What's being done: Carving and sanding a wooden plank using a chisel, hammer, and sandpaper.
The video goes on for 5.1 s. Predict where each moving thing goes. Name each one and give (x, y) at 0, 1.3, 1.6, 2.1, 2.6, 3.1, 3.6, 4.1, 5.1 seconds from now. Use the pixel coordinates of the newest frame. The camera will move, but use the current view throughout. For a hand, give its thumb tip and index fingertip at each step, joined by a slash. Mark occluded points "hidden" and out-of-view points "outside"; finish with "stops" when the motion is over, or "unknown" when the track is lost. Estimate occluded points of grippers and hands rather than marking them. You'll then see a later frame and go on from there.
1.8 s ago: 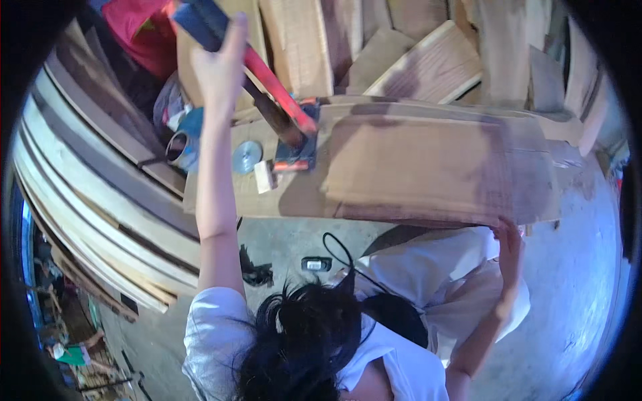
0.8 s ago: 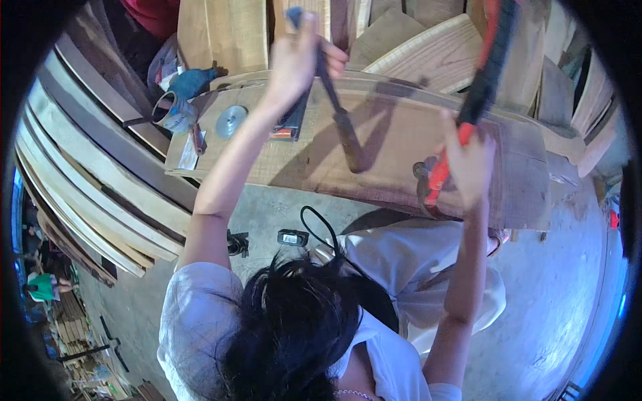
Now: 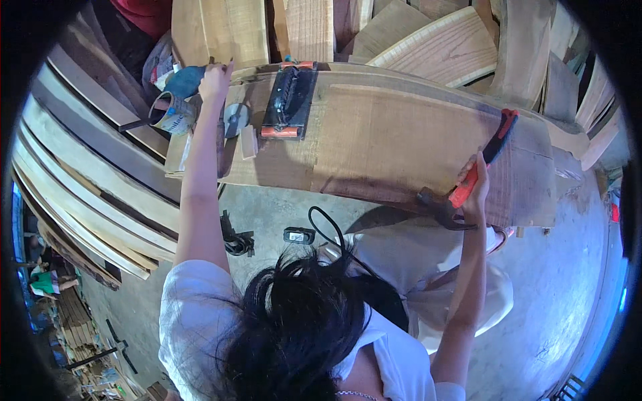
claw hammer with red and black handle: (471, 175) (466, 174) (488, 194) (533, 219) (516, 211) (510, 201) (492, 197) (520, 218) outside
blue-handled chisel: (140, 123) (150, 53) (411, 120) (424, 156) (430, 153) (467, 172) (461, 156) (504, 162) (546, 219)
dark chisel with brown wooden handle: (218, 115) (234, 130) stops
left hand: (232, 64)/(221, 73) (148, 34)/(156, 27) (418, 130)/(425, 121) (404, 157)/(404, 133) (408, 144)/(409, 124) (481, 196)/(480, 171) (480, 177)/(475, 158) (518, 190)/(533, 176) (539, 246)/(556, 230)
right hand: (481, 154)/(473, 164) (475, 151)/(466, 160) (501, 168)/(490, 177) (556, 203)/(541, 207) (538, 202)/(520, 198) (530, 199)/(509, 190) (507, 208)/(517, 204) (514, 221)/(517, 221) (560, 397)/(551, 389)

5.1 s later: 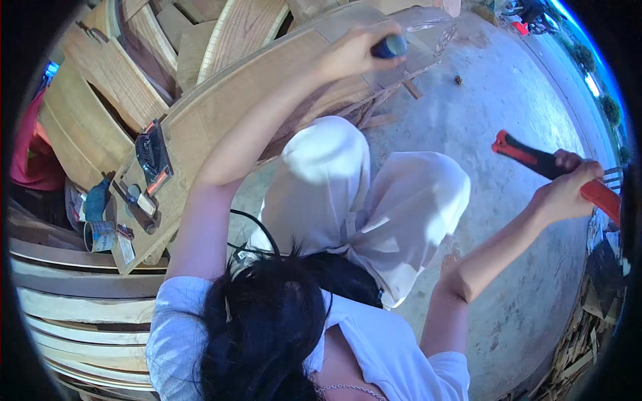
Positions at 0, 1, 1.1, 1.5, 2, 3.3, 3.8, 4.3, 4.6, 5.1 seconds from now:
claw hammer with red and black handle: (587, 185) (460, 142) (459, 150) (449, 153) (468, 160) (509, 233) (524, 255) (499, 191) (491, 170) (470, 151)
blue-handled chisel: (381, 48) (353, 96) (353, 97) (359, 98) (338, 82) stops
left hand: (397, 70)/(399, 44) (373, 114)/(363, 106) (373, 116)/(365, 108) (374, 116)/(382, 106) (336, 93)/(338, 76) (349, 289)/(372, 276) (382, 315)/(405, 310) (392, 314)/(412, 304) (399, 295)/(413, 287) (299, 107)/(290, 78)
right hand: (595, 160)/(575, 166) (440, 133)/(440, 149) (438, 134)/(437, 149) (428, 139)/(429, 155) (449, 150)/(448, 171) (497, 214)/(494, 230) (516, 233)/(510, 251) (484, 177)/(485, 199) (472, 156)/(475, 181) (453, 144)/(452, 167)

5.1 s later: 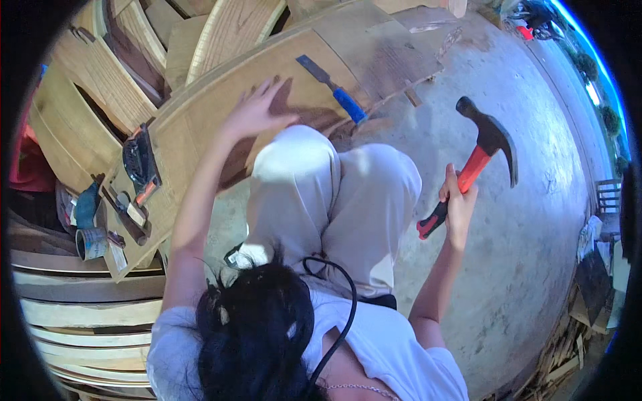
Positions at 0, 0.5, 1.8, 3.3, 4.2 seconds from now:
claw hammer with red and black handle: (469, 172) (437, 147) (447, 169) (442, 187) (448, 191)
blue-handled chisel: (332, 87) (332, 87) (392, 95) (398, 90) (401, 84)
wide flat wooden plank: (259, 108) (266, 103) (294, 83) stops
left hand: (292, 116)/(283, 82) (243, 166)/(232, 131) (411, 136)/(424, 117) (417, 107)/(420, 88) (415, 103)/(423, 90)
right hand: (452, 165)/(450, 188) (422, 142)/(424, 165) (430, 159)/(426, 171) (424, 164)/(418, 182) (430, 164)/(418, 178)

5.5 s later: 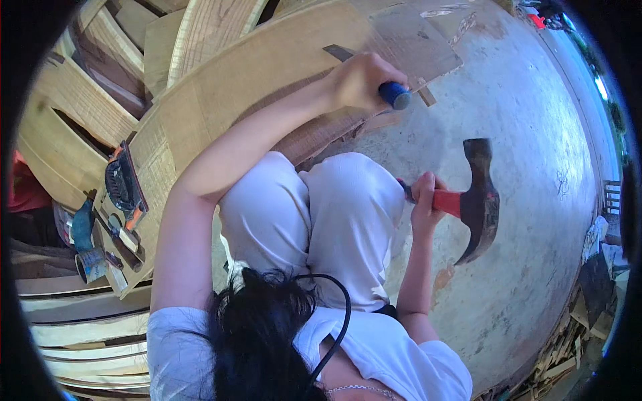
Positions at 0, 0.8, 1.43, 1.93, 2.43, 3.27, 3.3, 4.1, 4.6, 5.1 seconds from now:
claw hammer with red and black handle: (451, 203) (405, 128) (392, 107) (474, 201) (432, 195) (436, 168) (430, 156) (467, 185) (476, 241) (456, 195)
blue-handled chisel: (369, 77) (342, 50) (329, 34) (412, 117) (407, 91) (367, 51) (370, 51) (411, 115) (408, 115) (402, 85)
left hand: (389, 102)/(397, 91) (366, 75)/(367, 64) (350, 52)/(355, 45) (424, 147)/(429, 139) (426, 124)/(428, 117) (382, 79)/(383, 70) (383, 79)/(384, 69) (425, 144)/(421, 138) (419, 145)/(423, 139) (427, 109)/(422, 105)
right hand: (421, 170)/(415, 185) (395, 139)/(400, 147) (389, 128)/(395, 130) (454, 180)/(450, 189) (418, 190)/(416, 199) (407, 159)/(409, 167) (406, 154)/(408, 160) (445, 177)/(444, 189) (452, 214)/(447, 230) (436, 183)/(431, 193)

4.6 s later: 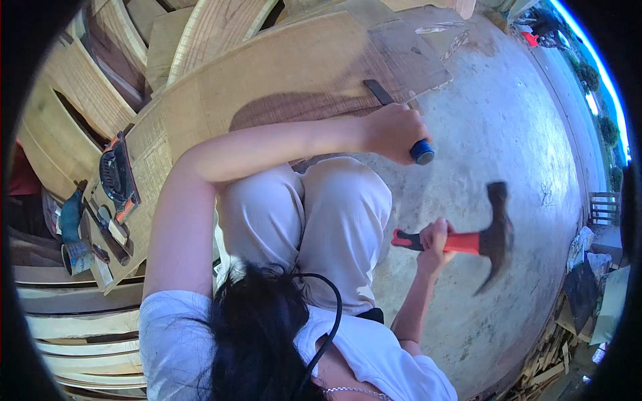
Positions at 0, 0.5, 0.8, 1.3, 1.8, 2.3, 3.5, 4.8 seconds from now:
claw hammer with red and black handle: (461, 243) (443, 200) (448, 195) (427, 155) (430, 151) (468, 229) (428, 172) (452, 172)
blue-handled chisel: (400, 122) (397, 95) (386, 80) (360, 54) (361, 47) (377, 112) (359, 65) (359, 125)
left hand: (409, 151)/(413, 146) (419, 118)/(413, 115) (409, 101)/(403, 97) (385, 71)/(384, 68) (384, 68)/(383, 60) (388, 141)/(391, 134) (385, 90)/(380, 80) (372, 154)/(377, 144)
right hand: (438, 216)/(433, 232) (424, 188)/(418, 197) (420, 177)/(416, 183) (409, 148)/(409, 157) (409, 146)/(409, 159) (445, 194)/(437, 212) (407, 160)/(410, 165) (425, 158)/(424, 179)

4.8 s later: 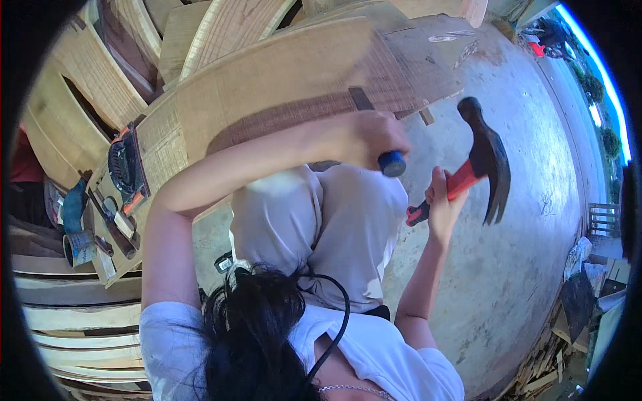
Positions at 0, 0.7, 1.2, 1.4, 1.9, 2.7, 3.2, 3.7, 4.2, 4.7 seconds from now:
claw hammer with red and black handle: (461, 180) (414, 215) (445, 211) (423, 173) (431, 164) (454, 170) (492, 234) (450, 203) (466, 224) (439, 191)
blue-handled chisel: (377, 132) (358, 109) (359, 90) (357, 78) (358, 61) (402, 99) (427, 121) (413, 114) (419, 104) (411, 94)
left hand: (389, 160)/(394, 151) (387, 135)/(382, 128) (382, 116)/(380, 105) (382, 104)/(377, 92) (376, 86)/(378, 77) (410, 120)/(413, 113) (438, 153)/(439, 148) (433, 144)/(431, 139) (437, 128)/(435, 123) (427, 117)/(429, 113)
right hand: (436, 166)/(435, 186) (404, 213)/(410, 218) (420, 184)/(416, 187) (406, 169)/(407, 173) (400, 145)/(400, 159) (423, 152)/(428, 156) (474, 207)/(467, 224) (438, 189)/(435, 199) (442, 194)/(435, 207) (426, 187)/(424, 198)

